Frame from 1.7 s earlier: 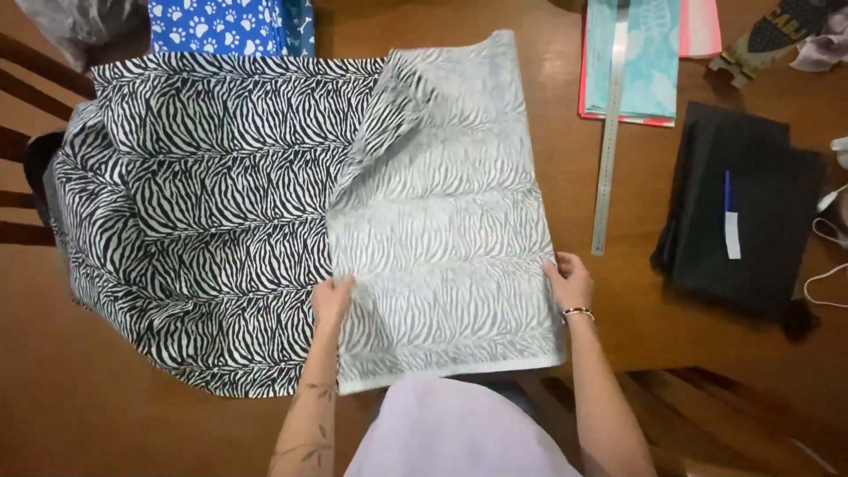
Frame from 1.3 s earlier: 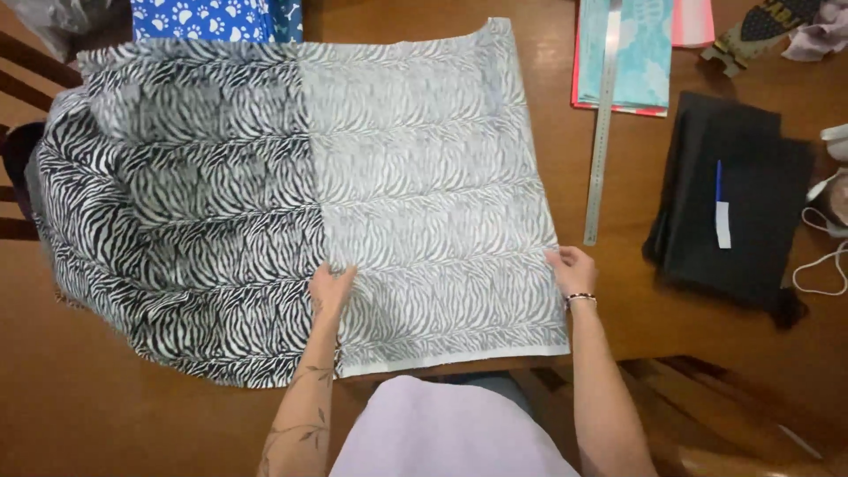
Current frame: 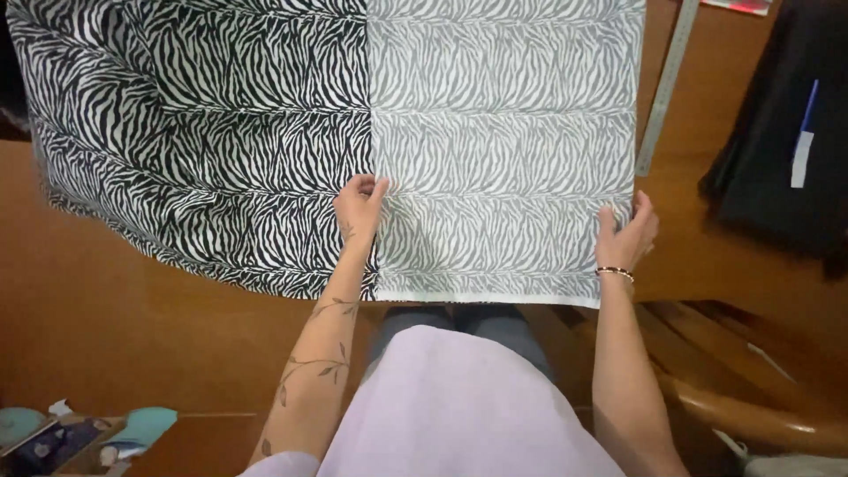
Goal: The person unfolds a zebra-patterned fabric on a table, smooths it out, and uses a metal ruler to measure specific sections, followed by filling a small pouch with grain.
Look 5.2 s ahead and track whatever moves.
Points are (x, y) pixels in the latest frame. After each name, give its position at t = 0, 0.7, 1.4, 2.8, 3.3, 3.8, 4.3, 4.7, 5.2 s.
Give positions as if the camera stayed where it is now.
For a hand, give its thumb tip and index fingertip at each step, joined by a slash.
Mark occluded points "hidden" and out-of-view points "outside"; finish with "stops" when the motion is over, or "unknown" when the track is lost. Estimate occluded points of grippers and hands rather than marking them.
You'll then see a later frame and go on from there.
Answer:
long metal ruler: (672, 66) (672, 66) (672, 66) outside outside outside outside outside outside
left hand: (389, 182)/(378, 185) (385, 190)/(377, 188) (478, 129)/(477, 92) (448, 11)/outside (470, 12)/outside (450, 2)/outside (457, 6)/outside (460, 7)/outside (461, 13)/outside
right hand: (606, 211)/(640, 194) (602, 211)/(644, 192) (483, 112)/(506, 78) (662, 61)/(702, 45) (699, 22)/outside outside outside outside outside

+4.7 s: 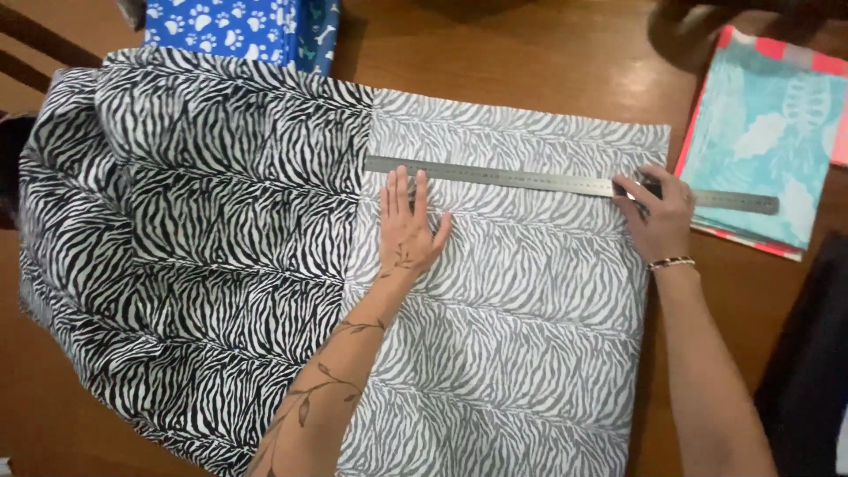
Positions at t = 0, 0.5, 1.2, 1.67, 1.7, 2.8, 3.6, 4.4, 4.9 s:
folded teal and pink cloth stack: (761, 140) (761, 140) (761, 140) (761, 140) (761, 140) (761, 140) (761, 140) (765, 136) (823, 105)
left hand: (449, 212)/(420, 170) (450, 216)/(428, 172) (426, 209)/(401, 166) (343, 245)/(323, 203) (343, 245)/(323, 203) (320, 247)/(300, 211) (292, 256)/(273, 218) (379, 296)/(371, 257) (374, 299)/(369, 260)
right hand: (616, 195)/(617, 179) (661, 222)/(702, 195) (634, 241)/(656, 223) (499, 280)/(544, 233) (502, 280)/(545, 233) (566, 288)/(607, 250) (565, 287)/(602, 247) (778, 190)/(830, 212) outside

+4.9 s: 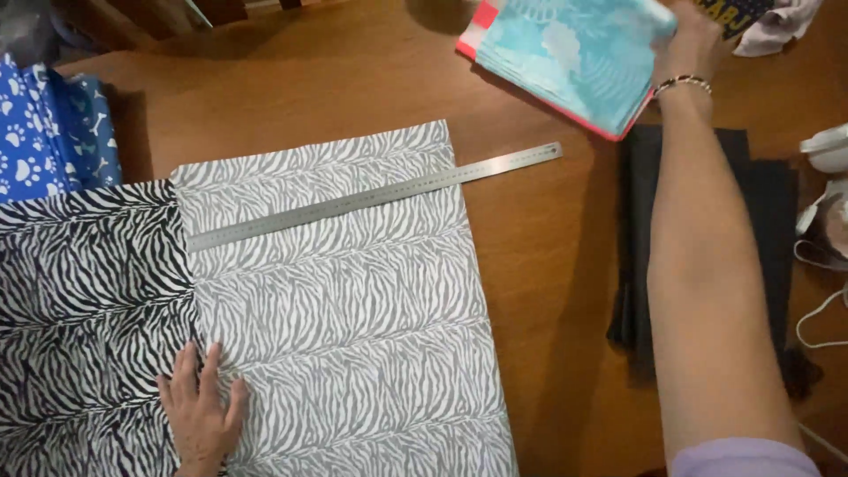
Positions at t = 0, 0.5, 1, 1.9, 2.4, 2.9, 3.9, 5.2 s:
zebra-print fabric: (196, 360) (196, 360) (196, 360) (196, 360) (204, 387) (200, 384) (199, 372) (194, 373)
folded teal and pink cloth stack: (570, 53) (553, 53) (520, 135) stops
left hand: (239, 382)/(216, 346) (241, 388)/(217, 349) (251, 385)/(220, 349) (230, 379)/(196, 350) (236, 380)/(194, 350) (235, 381)/(198, 348) (235, 365)/(203, 345) (290, 264)/(234, 222)
right hand: (675, 12)/(686, 20) (512, 92)/(534, 57) (441, 243)/(450, 216) outside outside outside (427, 325)/(450, 295) (394, 234)/(400, 197)

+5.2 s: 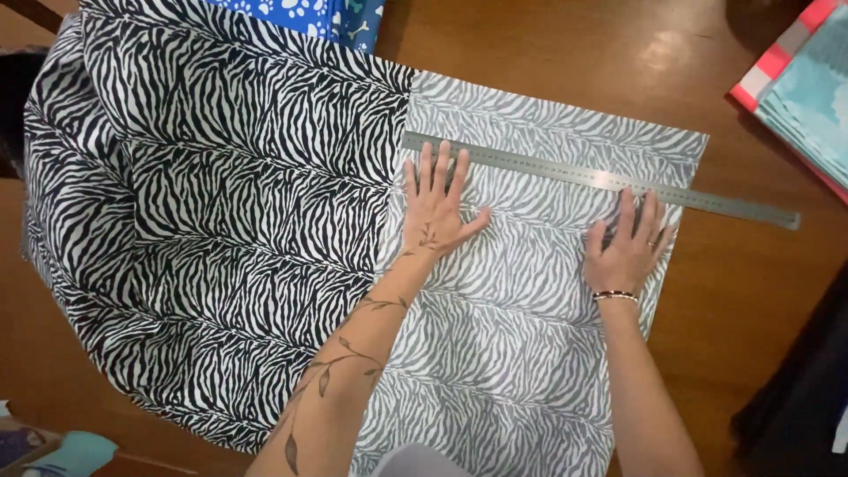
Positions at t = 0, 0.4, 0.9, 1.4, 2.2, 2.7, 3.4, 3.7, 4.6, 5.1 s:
long metal ruler: (603, 179) (606, 180) (600, 178) (610, 181) (625, 184) stops
left hand: (489, 208)/(466, 148) (489, 208)/(463, 148) (487, 211)/(473, 149) (487, 210)/(473, 152) (406, 199)/(398, 160) (408, 208)/(393, 161) (409, 210)/(391, 161) (408, 213)/(390, 162) (414, 222)/(391, 165) (419, 243)/(401, 173)
right hand: (598, 222)/(627, 189) (600, 223)/(624, 190) (595, 222)/(627, 188) (596, 219)/(639, 189) (642, 238)/(667, 241) (669, 243)/(675, 243) (664, 242)/(670, 246) (679, 246)/(685, 251) (666, 250)/(681, 248) (509, 324)/(533, 302)

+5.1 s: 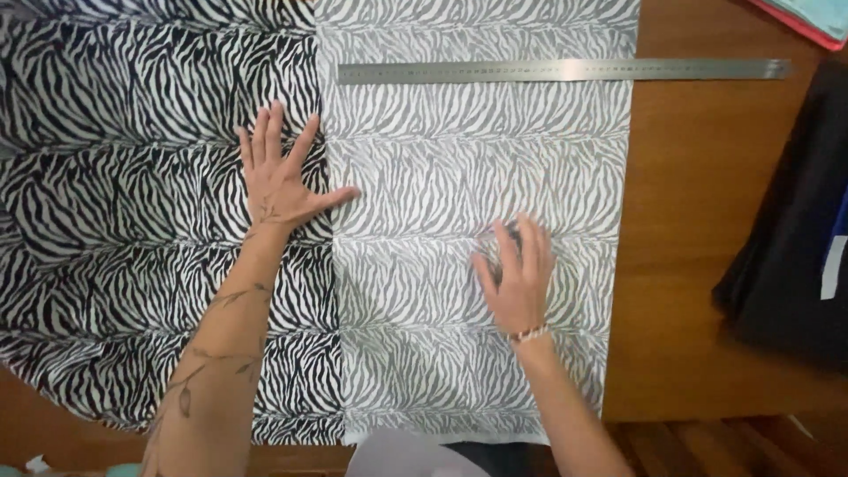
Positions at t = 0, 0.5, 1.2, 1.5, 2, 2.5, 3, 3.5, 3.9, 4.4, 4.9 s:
long metal ruler: (567, 69) (567, 69) (567, 69) (567, 69) (567, 69) (567, 69) (572, 60) (563, 57) (553, 54) (554, 54) (560, 57)
right hand: (476, 252)/(496, 222) (516, 415)/(522, 412) (595, 383)/(608, 380) (600, 376)/(611, 373) (597, 369)/(615, 357) (511, 154)/(542, 121) (495, 106)/(535, 54) (497, 108)/(528, 57) (498, 109)/(516, 58) (498, 112)/(512, 62) (499, 108)/(540, 58)

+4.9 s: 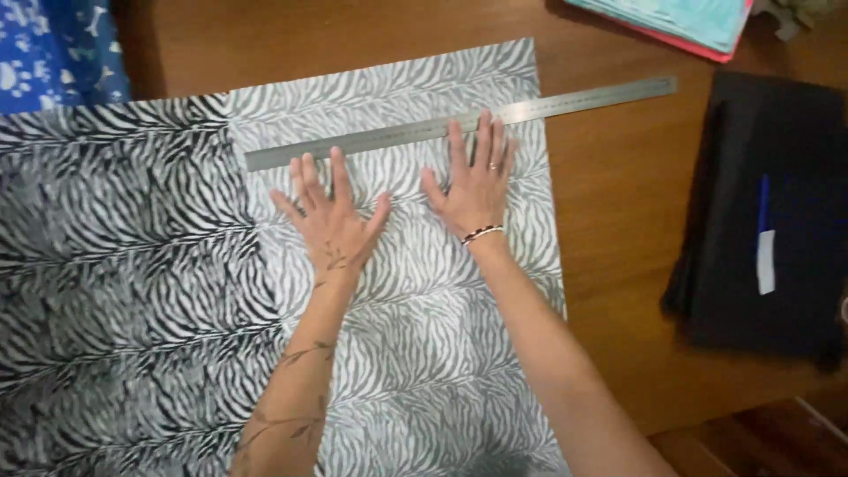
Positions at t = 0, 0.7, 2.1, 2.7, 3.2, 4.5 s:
left hand: (388, 194)/(335, 148) (385, 189)/(350, 148) (266, 231)/(235, 204) (281, 242)/(238, 209) (284, 240)/(234, 210) (369, 198)/(317, 161)
right hand: (425, 170)/(452, 121) (422, 170)/(463, 116) (525, 175)/(552, 163) (546, 167)/(555, 168) (538, 170)/(555, 158) (448, 164)/(448, 133)

